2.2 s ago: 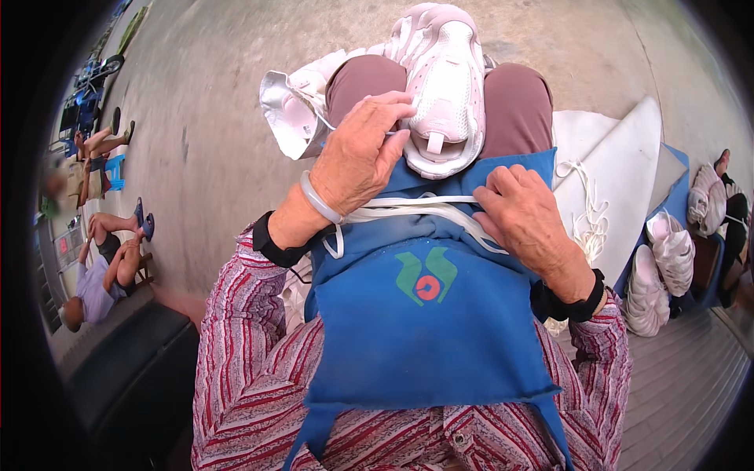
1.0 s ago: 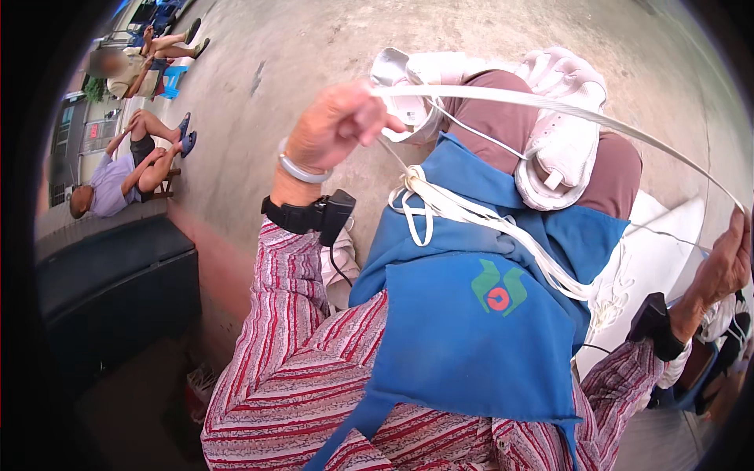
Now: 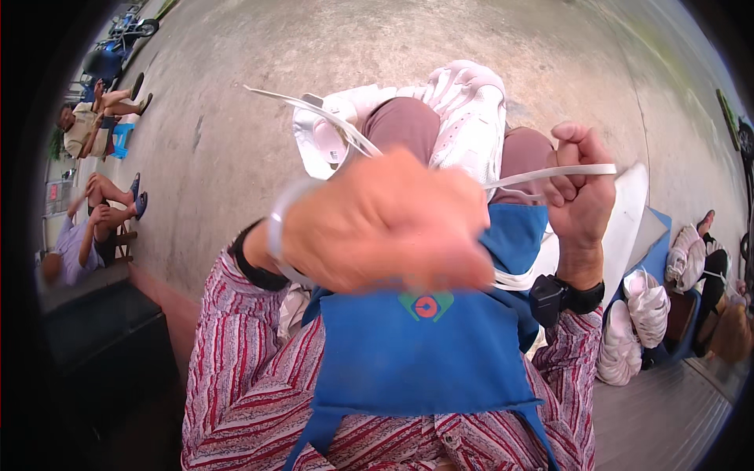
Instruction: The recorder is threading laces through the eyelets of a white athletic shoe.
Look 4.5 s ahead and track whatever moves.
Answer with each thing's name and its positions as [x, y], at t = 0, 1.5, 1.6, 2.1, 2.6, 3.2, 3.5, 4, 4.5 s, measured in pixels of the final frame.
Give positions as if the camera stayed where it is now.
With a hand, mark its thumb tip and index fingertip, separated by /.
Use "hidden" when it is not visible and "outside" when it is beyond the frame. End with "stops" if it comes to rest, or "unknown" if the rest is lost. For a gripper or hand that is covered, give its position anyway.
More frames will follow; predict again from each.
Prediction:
flat white shoelace: [512, 180] [444, 197] [443, 197] [436, 199] stops
left hand: [419, 287]/[384, 277] [386, 164]/[386, 168] [378, 165]/[375, 166] [393, 138]/[387, 144] [417, 118]/[429, 121] [470, 132]/[466, 119] [475, 131]/[477, 121] stops
right hand: [587, 136]/[552, 133] [537, 171]/[536, 161] [538, 174]/[540, 160] [519, 156]/[522, 150] [508, 139]/[507, 132] [500, 138]/[500, 133] stops

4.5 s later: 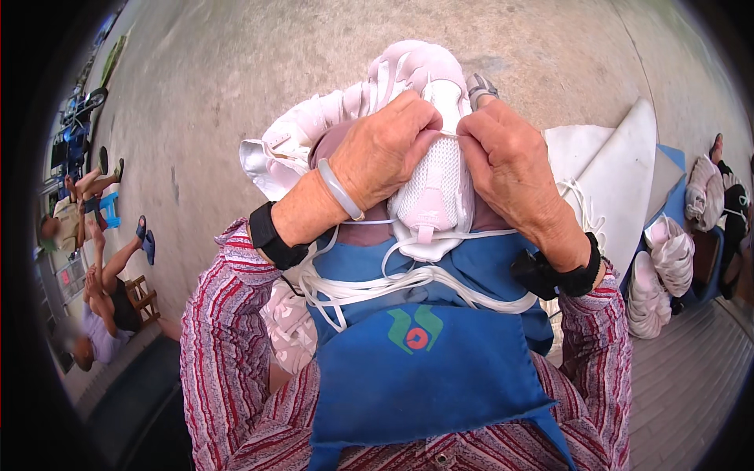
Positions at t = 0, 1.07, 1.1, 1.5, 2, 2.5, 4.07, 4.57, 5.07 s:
flat white shoelace: [401, 243] [396, 246] [396, 247] [396, 246] [393, 248] [386, 252] [263, 166] [369, 190] [342, 151]
left hand: [435, 136]/[434, 127] [421, 137]/[418, 123] [422, 136]/[420, 122] [387, 136]/[383, 130] [374, 144]/[381, 128] [366, 152]/[384, 160] [74, 329]/[75, 335] [301, 199]/[339, 191] [416, 194]/[425, 186]
right hand: [467, 140]/[469, 135] [463, 143]/[452, 121] [465, 142]/[454, 120] [496, 129]/[492, 114] [419, 141]/[415, 128] [400, 156]/[392, 142] [413, 234]/[404, 209] [444, 175]/[438, 144] [436, 183]/[427, 166]

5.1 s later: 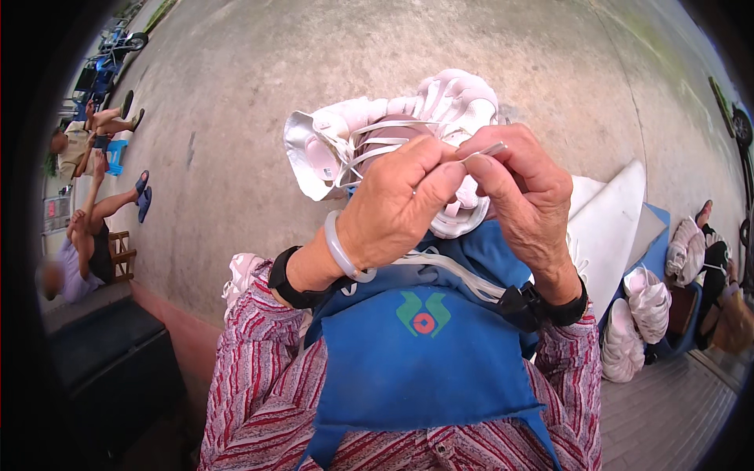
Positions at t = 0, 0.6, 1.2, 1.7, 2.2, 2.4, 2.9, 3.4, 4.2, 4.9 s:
flat white shoelace: [406, 127] [468, 145] [467, 141] [470, 149] [474, 157] [474, 157] [470, 163] [471, 165] [467, 162] [466, 153]
left hand: [456, 172]/[459, 171] [214, 129]/[220, 114] [441, 136]/[449, 124] [445, 144]/[443, 138] [450, 148]/[446, 140] [458, 148]/[441, 148] [455, 151]/[441, 155] [454, 162]/[453, 157] [431, 159]/[450, 156] [425, 158]/[433, 153]
right hand: [473, 164]/[468, 152] [736, 301]/[737, 294] [498, 158]/[498, 150] [502, 165]/[505, 164] [505, 170]/[506, 163] [496, 176]/[498, 165] [494, 176]/[497, 176] [489, 176]/[489, 167] [495, 185]/[491, 173] [504, 178]/[505, 171]

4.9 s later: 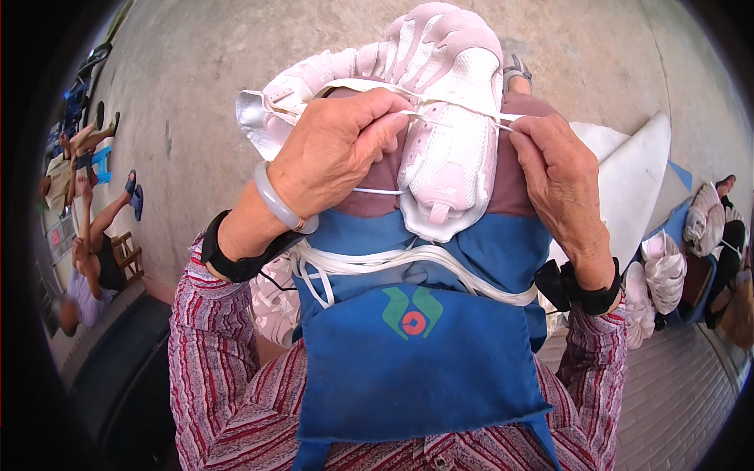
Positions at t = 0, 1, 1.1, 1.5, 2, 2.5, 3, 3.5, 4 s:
white and pink athletic shoe: [454, 124] [454, 124] [454, 124] [454, 124] [454, 124] [454, 124] [461, 119] [460, 116] [472, 116]
flat white shoelace: [461, 106] [461, 111] [464, 113] [464, 114] [465, 117] [470, 112] [469, 99] [471, 89] [487, 94]
left hand: [399, 119]/[412, 110] [423, 96]/[415, 91] [428, 93]/[416, 88] [427, 98]/[416, 97] [436, 99]/[420, 98] [440, 111]/[434, 85] [423, 123]/[433, 85] [449, 109]/[436, 71] [479, 107]/[462, 84]
right hand: [517, 139]/[519, 129] [511, 123]/[508, 120] [509, 121]/[508, 120] [506, 120]/[505, 122] [506, 116]/[510, 128] [495, 136]/[516, 115] [489, 143]/[503, 118] [506, 129]/[508, 101] [512, 126]/[503, 100]

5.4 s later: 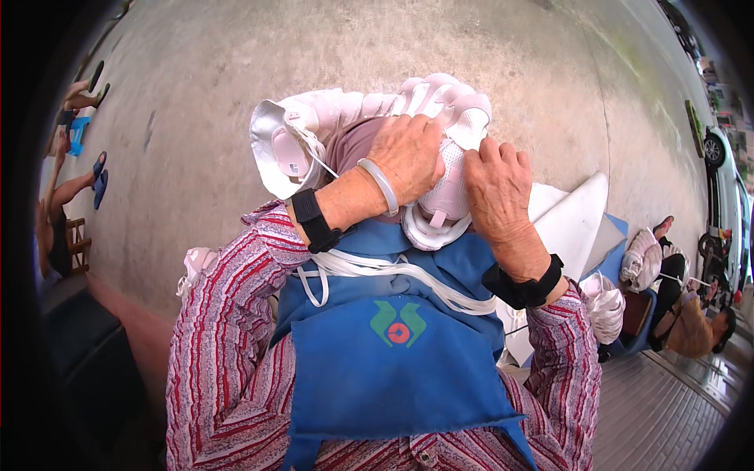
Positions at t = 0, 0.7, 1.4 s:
left hand: [435, 157]/[439, 121] [437, 157]/[442, 125] [434, 151]/[439, 138]
right hand: [472, 172]/[477, 168] [445, 159]/[456, 153] [449, 151]/[461, 153]

